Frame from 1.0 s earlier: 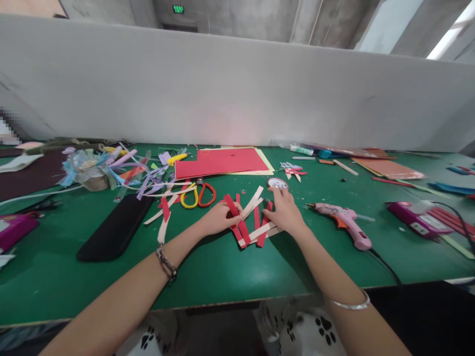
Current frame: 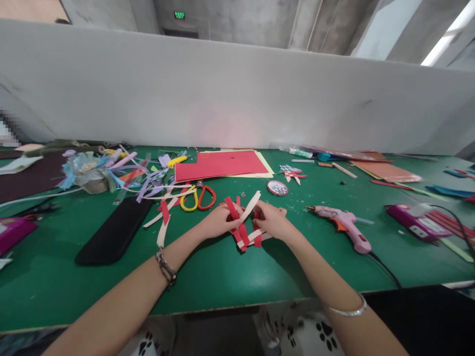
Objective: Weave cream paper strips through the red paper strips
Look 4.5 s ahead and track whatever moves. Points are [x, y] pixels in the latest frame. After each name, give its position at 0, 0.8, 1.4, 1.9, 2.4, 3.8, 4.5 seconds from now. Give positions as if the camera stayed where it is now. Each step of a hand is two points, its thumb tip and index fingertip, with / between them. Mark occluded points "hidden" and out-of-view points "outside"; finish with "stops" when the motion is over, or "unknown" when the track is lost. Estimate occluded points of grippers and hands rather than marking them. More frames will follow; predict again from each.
right hand: [257, 221]/[249, 214] [251, 212]/[252, 207] [254, 209]/[249, 209] [254, 210]/[248, 213] [253, 208]/[244, 210] [250, 213]/[243, 200] [250, 218]/[243, 208]

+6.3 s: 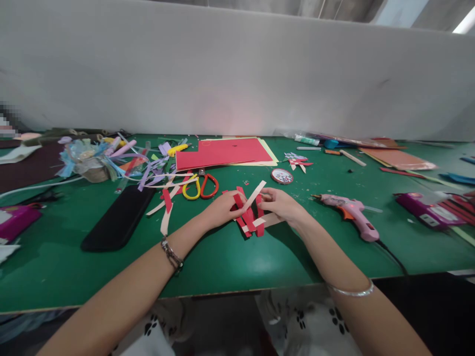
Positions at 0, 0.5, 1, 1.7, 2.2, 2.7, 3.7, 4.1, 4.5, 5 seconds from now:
left hand: [247, 209]/[245, 213] [247, 210]/[243, 213] [247, 209]/[245, 213] [248, 210]/[246, 212] [246, 201]/[248, 207] [240, 202]/[233, 208] [249, 236]/[247, 224] [246, 236]/[249, 229] [249, 231]/[248, 208] [246, 227]/[243, 204]
right hand: [258, 207]/[253, 194] [262, 210]/[260, 196] [260, 213]/[258, 205] [263, 211]/[262, 213] [254, 203]/[253, 209] [250, 205]/[246, 206] [257, 235]/[246, 225] [255, 237]/[248, 225] [254, 234]/[247, 226] [254, 230]/[244, 220]

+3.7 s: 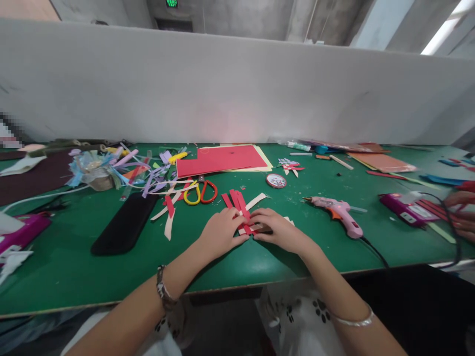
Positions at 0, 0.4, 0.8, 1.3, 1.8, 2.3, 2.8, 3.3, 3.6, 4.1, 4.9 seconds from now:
left hand: [247, 237]/[244, 226] [244, 237]/[246, 231] [246, 232]/[245, 211] [244, 229]/[240, 208] [249, 234]/[245, 207] [248, 233]/[250, 210] [248, 234]/[251, 211] [254, 239]/[254, 211] [256, 238]/[252, 208] [256, 236]/[254, 209] [253, 233]/[253, 215]
right hand: [253, 236]/[244, 226] [252, 237]/[246, 226] [251, 235]/[245, 227] [251, 231]/[242, 222] [256, 210]/[245, 203] [253, 209]/[253, 206] [253, 212]/[260, 219] [254, 214]/[254, 220] [252, 215]/[251, 223] [253, 215]/[253, 223] [255, 221]/[262, 227]

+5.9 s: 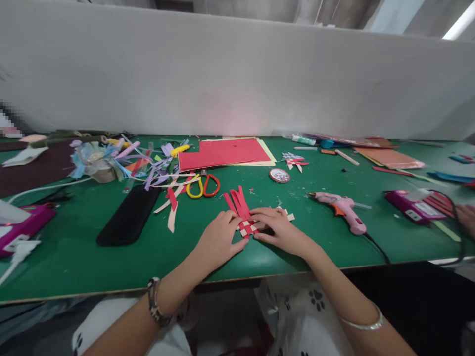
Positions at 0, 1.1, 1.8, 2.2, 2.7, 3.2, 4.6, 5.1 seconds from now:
left hand: [246, 240]/[244, 226] [247, 238]/[243, 233] [238, 249]/[238, 214] [247, 235]/[242, 210] [246, 234]/[240, 211] [246, 231]/[241, 211] [247, 237]/[244, 231] [248, 236]/[245, 234]
right hand: [254, 235]/[247, 223] [256, 232]/[251, 232] [271, 221]/[261, 210] [257, 244]/[253, 218] [258, 246]/[256, 218] [257, 244]/[258, 217] [258, 230]/[254, 225] [258, 229]/[255, 225]

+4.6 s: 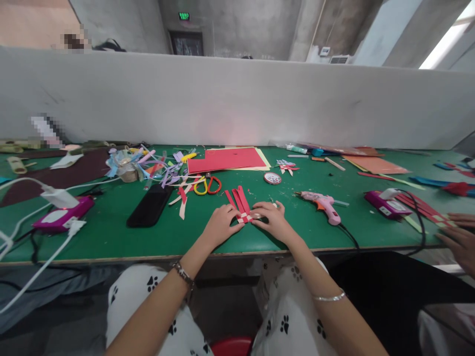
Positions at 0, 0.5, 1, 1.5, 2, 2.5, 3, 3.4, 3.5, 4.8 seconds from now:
left hand: [242, 224]/[240, 220] [243, 223]/[240, 222] [242, 223]/[240, 222] [241, 223]/[241, 213] [242, 241]/[243, 221] [245, 245]/[241, 221] [248, 248]/[243, 222] [253, 250]/[246, 223] stops
right hand: [251, 219]/[248, 216] [251, 218]/[249, 216] [252, 218]/[252, 217] [251, 218]/[251, 217] [242, 203]/[234, 199] [232, 207]/[228, 201] [250, 211]/[241, 208] [249, 210]/[239, 209] [249, 210]/[239, 208] [240, 207]/[238, 203]

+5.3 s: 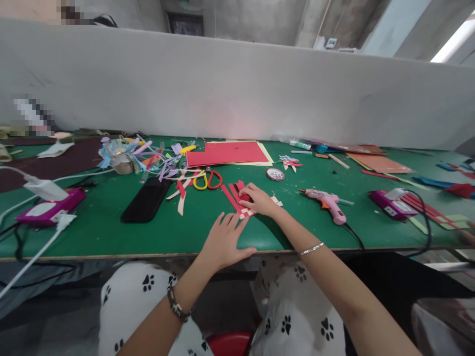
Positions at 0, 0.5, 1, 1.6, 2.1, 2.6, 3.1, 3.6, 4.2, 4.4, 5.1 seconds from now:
left hand: [254, 248]/[247, 220] [242, 219]/[240, 213] [241, 217]/[239, 217] [241, 217]/[240, 217] [241, 218]/[247, 215] [240, 227]/[249, 217] [242, 230]/[252, 218] [246, 236]/[252, 219] [245, 237]/[253, 219] [249, 240]/[252, 218] [249, 242]/[252, 220]
right hand: [240, 203]/[238, 198] [244, 221]/[245, 210] [243, 217]/[243, 210] [244, 216]/[244, 211] [250, 219]/[246, 210] [251, 218]/[248, 210] [255, 208]/[250, 201] [259, 211]/[259, 211] [259, 208]/[263, 214] [259, 209]/[263, 213] [263, 216]/[263, 219]

